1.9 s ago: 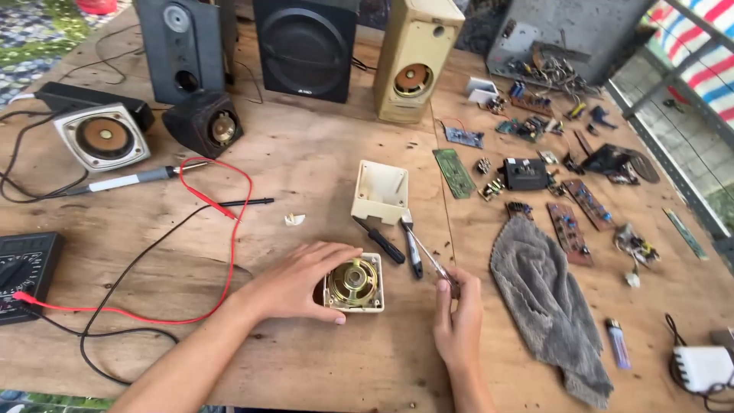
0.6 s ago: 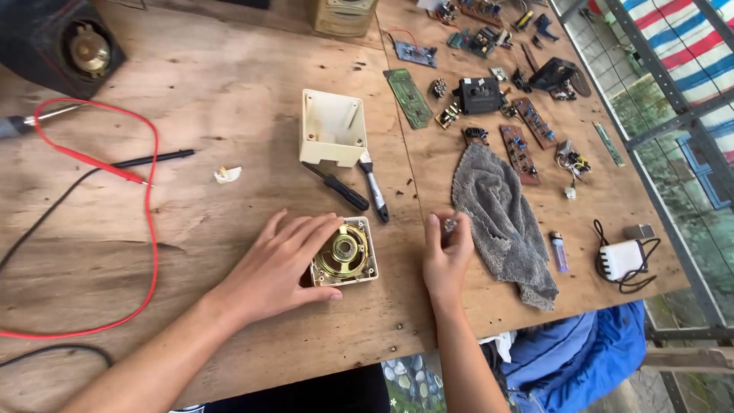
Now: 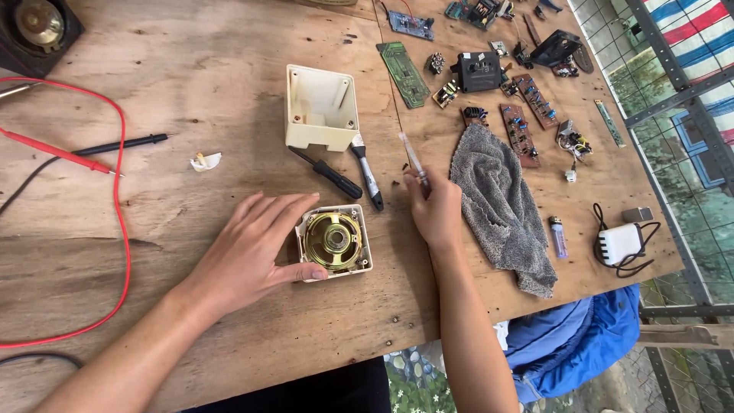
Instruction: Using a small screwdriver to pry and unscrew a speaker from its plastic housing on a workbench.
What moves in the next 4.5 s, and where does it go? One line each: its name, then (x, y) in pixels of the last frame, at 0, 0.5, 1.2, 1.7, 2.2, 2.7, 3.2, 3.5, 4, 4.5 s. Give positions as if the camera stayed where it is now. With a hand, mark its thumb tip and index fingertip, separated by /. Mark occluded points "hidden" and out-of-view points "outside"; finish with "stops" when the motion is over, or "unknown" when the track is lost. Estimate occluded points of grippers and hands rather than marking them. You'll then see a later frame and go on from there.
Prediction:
clear-handled tester screwdriver: (415, 163) (430, 169) (412, 170) (431, 160) (417, 159) (373, 215) (359, 226) (353, 227) (352, 191) (338, 199)
left hand: (329, 279)/(318, 195) (321, 254)/(315, 193) (316, 237)/(319, 202) (313, 229)/(318, 203) (306, 222)/(313, 196) (327, 236)/(332, 218) (334, 246)/(343, 226) (326, 243)/(327, 232) (298, 213)/(309, 211) (302, 215)/(311, 215)
right hand: (407, 179)/(406, 177) (419, 182)/(418, 176) (406, 183)/(401, 181) (422, 168)/(419, 160) (407, 170)/(410, 164) (346, 221)/(345, 213) (341, 236)/(359, 221) (341, 234)/(353, 220) (361, 208)/(360, 191) (352, 215)/(345, 197)

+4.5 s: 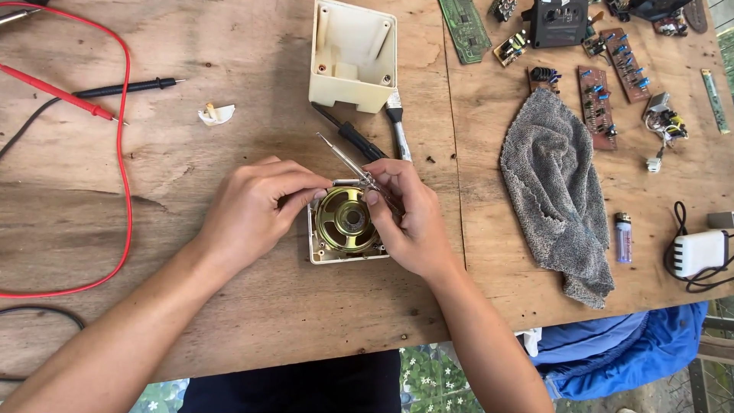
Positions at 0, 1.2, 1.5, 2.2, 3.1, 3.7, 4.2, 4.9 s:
clear-handled tester screwdriver: (361, 173) (415, 188) (404, 191) (378, 197) (373, 198) (387, 202) (386, 215) (389, 221)
brass speaker in cream plastic frame: (349, 221) (349, 221) (349, 221) (349, 221) (349, 221) (363, 240) stops
left hand: (317, 189)/(327, 190) (322, 197)/(335, 195) (322, 195)/(333, 193) (325, 196)/(338, 196) (335, 212)/(350, 199) (335, 219)/(354, 204) (362, 259)/(360, 211) (365, 264)/(358, 214)
right hand: (375, 194)/(369, 172) (430, 181)/(431, 177) (414, 186)/(416, 183) (387, 197)/(390, 193) (373, 206)/(408, 194) (395, 220)/(404, 190) (396, 226)/(416, 217) (418, 233)/(400, 227)

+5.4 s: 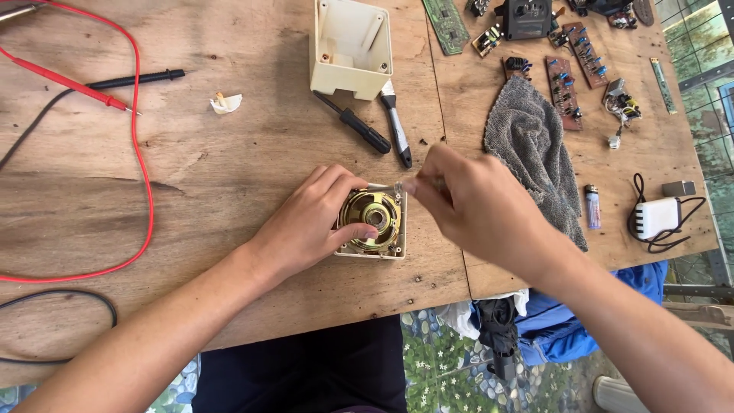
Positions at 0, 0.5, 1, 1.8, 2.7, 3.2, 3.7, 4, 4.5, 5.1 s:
clear-handled tester screwdriver: (404, 188) (385, 192) (395, 193) (400, 187) (393, 193) (396, 188) (386, 211) (397, 191) (392, 176) (553, 102)
right hand: (408, 186)/(427, 197) (415, 218)/(409, 215) (435, 200)/(419, 185) (403, 192)/(426, 200) (444, 208)/(409, 186) (397, 192)/(420, 194) (431, 228)/(406, 218) (390, 203)/(426, 198) (397, 188)/(410, 165) (605, 75)/(569, 82)

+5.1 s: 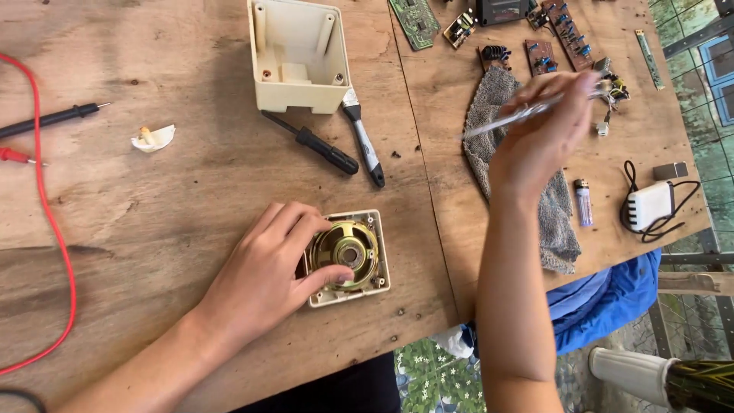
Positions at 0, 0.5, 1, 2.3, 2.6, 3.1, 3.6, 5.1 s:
clear-handled tester screwdriver: (530, 111) (418, 149) (450, 144) (470, 152) (382, 223) (386, 217) (365, 227) (347, 228)
left hand: (352, 278)/(330, 231) (339, 277)/(326, 229) (335, 275)/(326, 227) (326, 251)/(320, 222) (316, 235)/(319, 229) (312, 237)/(322, 225) (343, 271)/(325, 227) (338, 283)/(323, 230)
right hand: (587, 80)/(547, 86) (402, 161)/(400, 146) (421, 151)/(418, 151) (472, 142)/(445, 140) (399, 227)/(391, 213) (400, 215)/(395, 208) (397, 236)/(380, 229) (346, 238)/(376, 237)

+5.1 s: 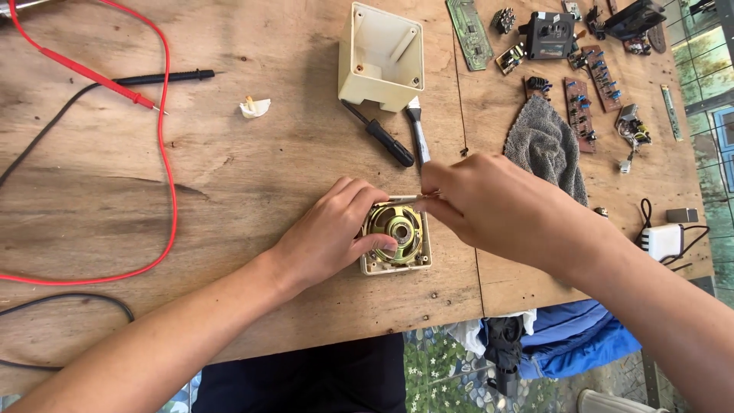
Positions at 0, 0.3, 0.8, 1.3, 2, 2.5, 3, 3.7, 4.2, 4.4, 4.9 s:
clear-handled tester screwdriver: (417, 200) (406, 209) (431, 202) (416, 204) (517, 138) (477, 143) (447, 207) (434, 217) (414, 257) (436, 258) (406, 253)
left hand: (395, 251)/(387, 203) (394, 248)/(385, 200) (398, 248)/(391, 202) (392, 247)/(387, 203) (396, 245)/(387, 213) (397, 246)/(389, 208) (397, 240)/(384, 198) (377, 209)/(375, 210) (377, 229)/(374, 209) (382, 292)/(394, 211) (391, 302)/(394, 215)
right hand: (417, 207)/(440, 212) (417, 223)/(427, 208) (439, 222)/(450, 210) (419, 220)/(439, 223) (497, 160)/(511, 158) (468, 152)/(474, 152) (430, 208)/(424, 202) (420, 210)/(418, 206) (398, 260)/(394, 257) (418, 261)/(410, 258) (399, 265)/(391, 264)

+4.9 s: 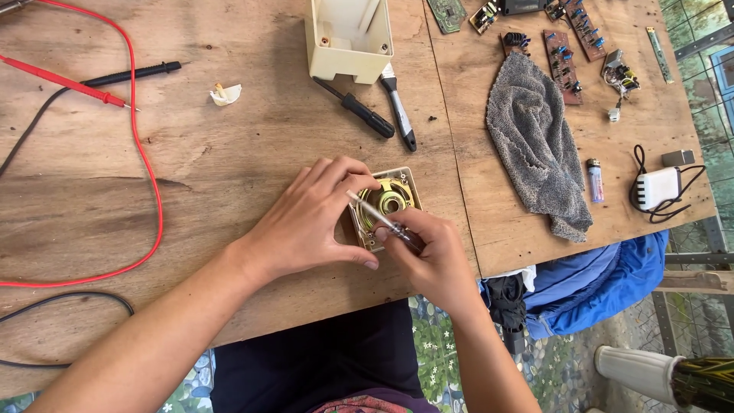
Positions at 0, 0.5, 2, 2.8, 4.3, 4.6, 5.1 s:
clear-handled tester screwdriver: (390, 225) (408, 211) (464, 197) (438, 193) (446, 196) (433, 201) (417, 200)
brass speaker in cream plastic frame: (387, 208) (389, 207) (362, 165) (371, 185) stops
left hand: (380, 274)/(374, 189) (384, 223)/(386, 229) (368, 226)/(343, 130) (385, 221)/(386, 173) (349, 219)/(352, 211) (343, 226)/(346, 218) (327, 225)/(338, 228)
right hand: (385, 237)/(377, 237) (393, 219)/(388, 222) (436, 205)/(453, 225) (405, 211)/(400, 209) (419, 203)/(406, 199) (404, 206)/(397, 201) (390, 203)/(391, 187)

